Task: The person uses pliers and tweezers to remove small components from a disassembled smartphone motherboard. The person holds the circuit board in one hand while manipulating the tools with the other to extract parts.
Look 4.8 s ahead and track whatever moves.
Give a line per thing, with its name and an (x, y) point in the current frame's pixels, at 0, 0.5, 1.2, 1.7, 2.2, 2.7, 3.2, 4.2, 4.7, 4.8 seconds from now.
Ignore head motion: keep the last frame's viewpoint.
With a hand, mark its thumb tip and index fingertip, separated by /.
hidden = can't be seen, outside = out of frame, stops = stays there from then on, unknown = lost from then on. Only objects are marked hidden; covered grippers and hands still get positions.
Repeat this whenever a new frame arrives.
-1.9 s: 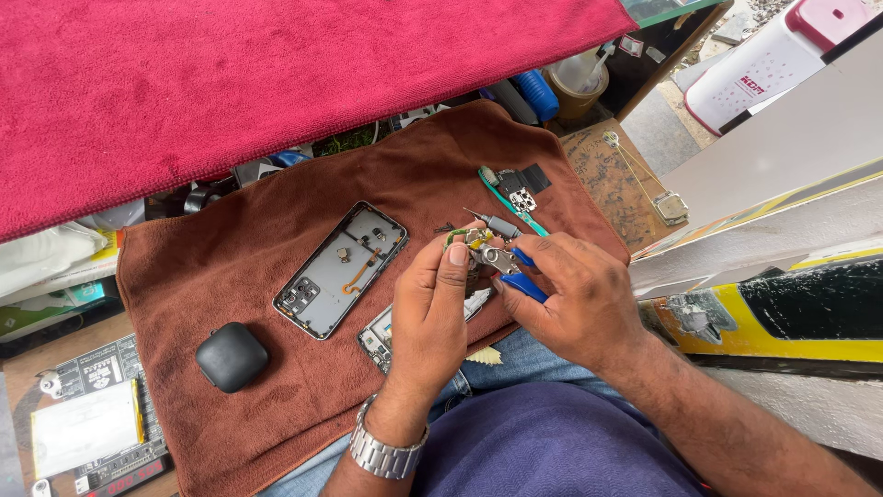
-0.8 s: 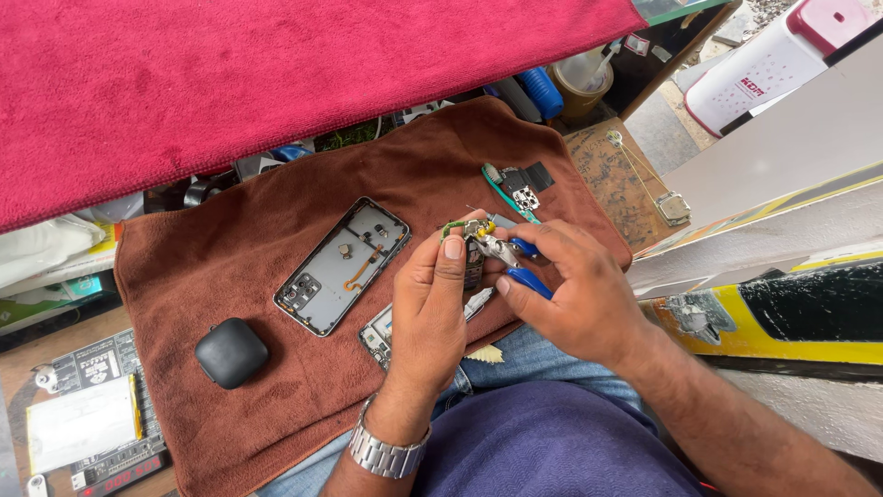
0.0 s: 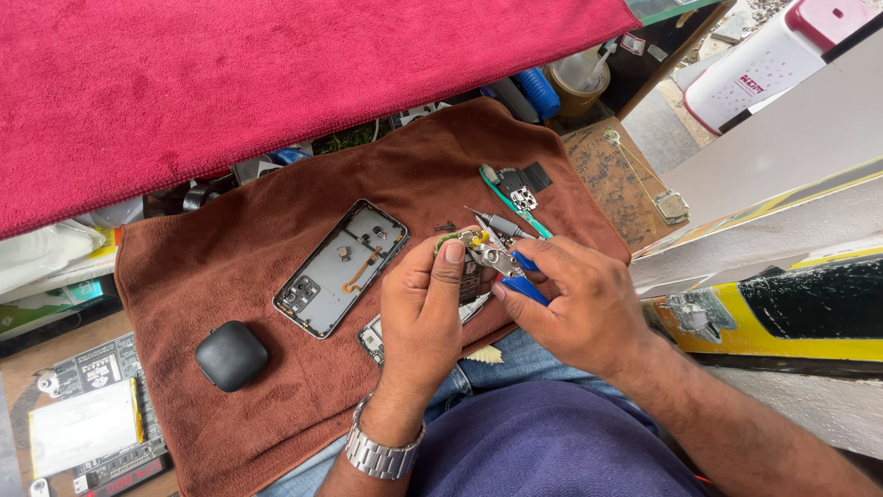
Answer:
left hand: (457, 246)/(485, 244) (446, 241)/(477, 232) (449, 243)/(474, 220) (454, 240)/(478, 218) (454, 245)/(477, 231) (445, 244)/(468, 239) (452, 246)/(476, 243) stops
right hand: (498, 292)/(516, 246) (493, 292)/(500, 253) (494, 289)/(507, 247) (515, 270)/(492, 285) (493, 286)/(513, 238) (493, 300)/(507, 254) (513, 296)/(497, 279) (510, 287)/(523, 226) (511, 291)/(521, 246) (514, 295)/(518, 251)

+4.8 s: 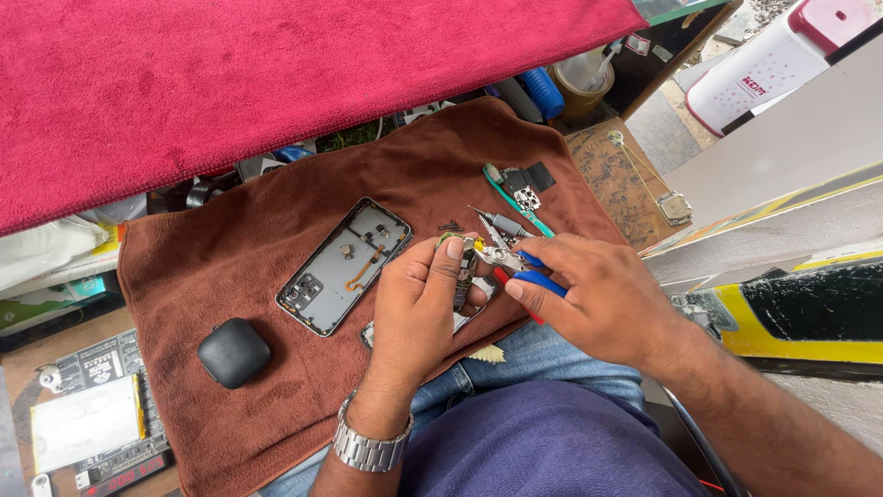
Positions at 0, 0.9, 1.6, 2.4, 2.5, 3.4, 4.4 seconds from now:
green phone motherboard with yellow tape: (462, 271) (465, 277) (471, 287) (466, 281) (466, 280) (459, 283) (473, 287)
blue-handled cutting pliers: (523, 268) (532, 275) (545, 293) (538, 281) (538, 279) (535, 269) (562, 295)
left hand: (454, 242)/(482, 243) (464, 247)/(491, 267) (470, 259)/(499, 283) (470, 260)/(492, 282) (468, 257)/(493, 266) (464, 251)/(484, 277) (459, 259)/(483, 246)
right hand: (517, 292)/(520, 247) (525, 298)/(522, 268) (553, 282)/(541, 324) (536, 307)/(535, 273) (530, 303)/(539, 258) (535, 278)/(533, 235) (540, 323)/(546, 249)

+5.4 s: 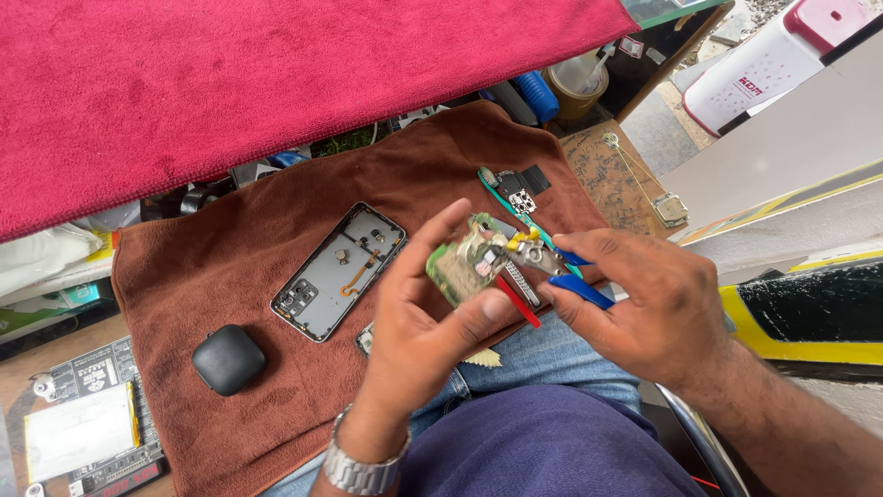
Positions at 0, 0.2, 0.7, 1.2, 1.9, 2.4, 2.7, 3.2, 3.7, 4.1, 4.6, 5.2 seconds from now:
green phone motherboard with yellow tape: (469, 258) (447, 258) (437, 282) (454, 287) (435, 271) (434, 273) (432, 276) (428, 276) (438, 277) (435, 275) (429, 275) (425, 289)
blue-handled cutting pliers: (560, 269) (543, 282) (533, 304) (533, 315) (532, 297) (531, 293) (533, 292) (525, 295) (532, 298) (534, 301) (529, 296) (522, 295)
left hand: (495, 298)/(471, 212) (479, 277)/(489, 229) (446, 258)/(474, 241) (468, 270)/(505, 270) (446, 254)/(478, 237) (451, 256)/(474, 229) (453, 259)/(473, 227) (444, 257)/(469, 232) (454, 263)/(487, 250) (448, 262)/(486, 248) (447, 260)/(472, 237) (451, 269)/(450, 228)
right hand: (548, 297)/(558, 238) (528, 305)/(540, 248) (529, 334)/(522, 292) (553, 332)/(524, 317) (522, 321)/(525, 260) (522, 317)/(529, 258) (521, 316)/(528, 258) (522, 322)/(522, 269) (535, 327)/(522, 286) (535, 333)/(523, 288) (523, 320)/(529, 261) (514, 315)/(518, 256)

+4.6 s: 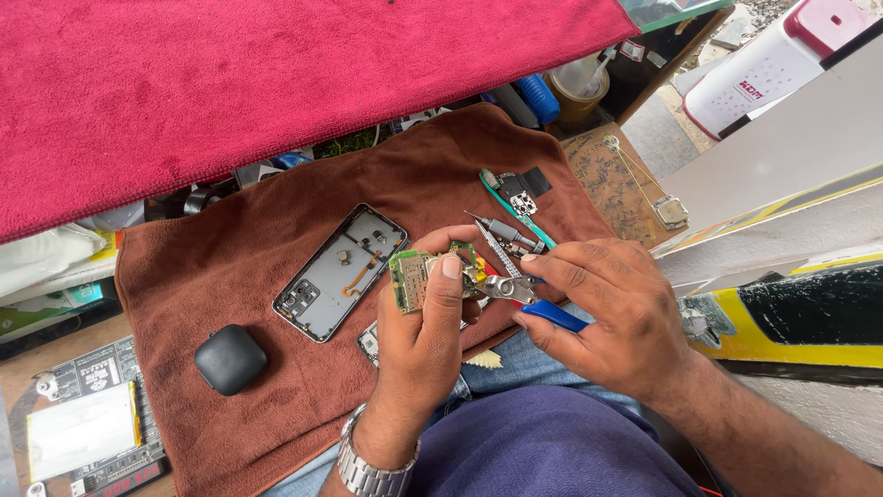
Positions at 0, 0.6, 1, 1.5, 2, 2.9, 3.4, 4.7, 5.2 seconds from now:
green phone motherboard with yellow tape: (430, 276) (426, 290) (419, 282) (442, 290) (428, 279) (430, 279) (446, 287) (392, 275) (467, 254)
blue-handled cutting pliers: (530, 297) (523, 295) (525, 299) (536, 311) (533, 302) (529, 298) (542, 314) (528, 217) (528, 217)
left hand: (449, 261)/(473, 238) (453, 270)/(452, 228) (436, 260)/(463, 234) (460, 280)/(494, 267) (446, 262)/(476, 242) (451, 261)/(473, 233) (462, 283)/(499, 277) (404, 262)/(411, 236) (477, 260)/(473, 236)
right hand: (524, 321)/(530, 261) (515, 316)/(520, 257) (520, 325)/(521, 270) (542, 346)/(524, 298) (527, 331)/(520, 274) (521, 322)/(526, 267) (540, 347)/(514, 311) (455, 301)/(468, 292) unknown

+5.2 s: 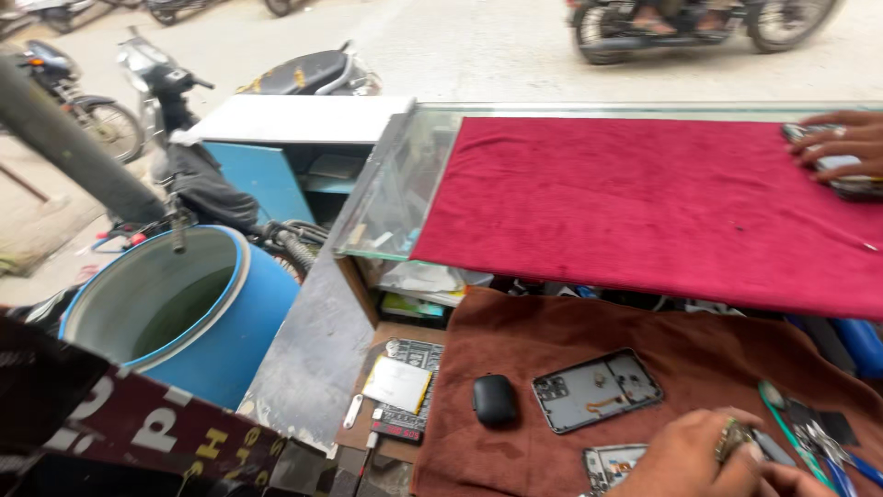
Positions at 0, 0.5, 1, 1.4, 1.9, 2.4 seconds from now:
green phone motherboard with yellow tape: (733, 442) (714, 439) (709, 441) (697, 440) (694, 446) (699, 452)
left hand: (744, 452)/(745, 432) (738, 452)/(731, 451) (735, 449)/(742, 440) (723, 447)/(724, 444) (715, 462)/(704, 470) (721, 463)/(711, 476)

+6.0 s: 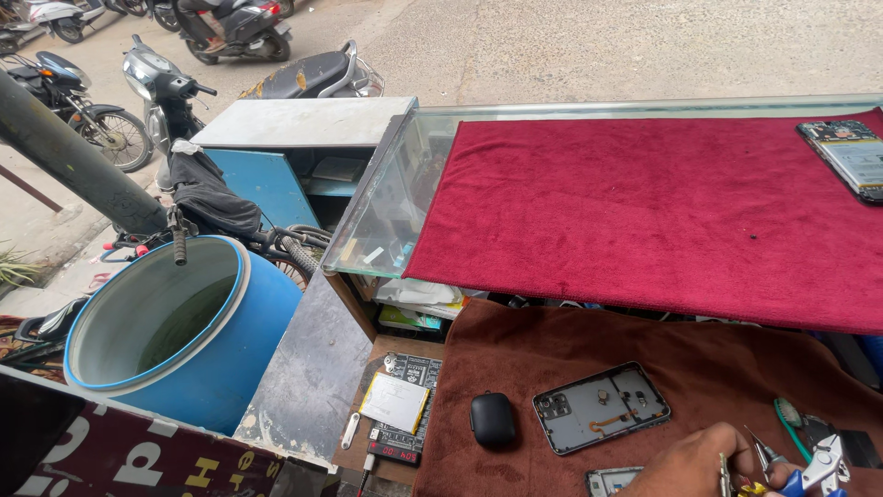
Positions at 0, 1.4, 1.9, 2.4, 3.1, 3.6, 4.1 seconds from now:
green phone motherboard with yellow tape: (726, 478) (760, 493) (707, 457) (656, 435) (683, 447) (680, 450) (647, 434)
blue-handled cutting pliers: hidden hidden outside outside (869, 459) outside outside
left hand: (758, 480)/(734, 468) (782, 488)/(736, 476) (725, 432)/(716, 431) (636, 388)/(651, 404) (645, 394)/(684, 411) (674, 432)/(678, 415) (661, 417)/(666, 409)

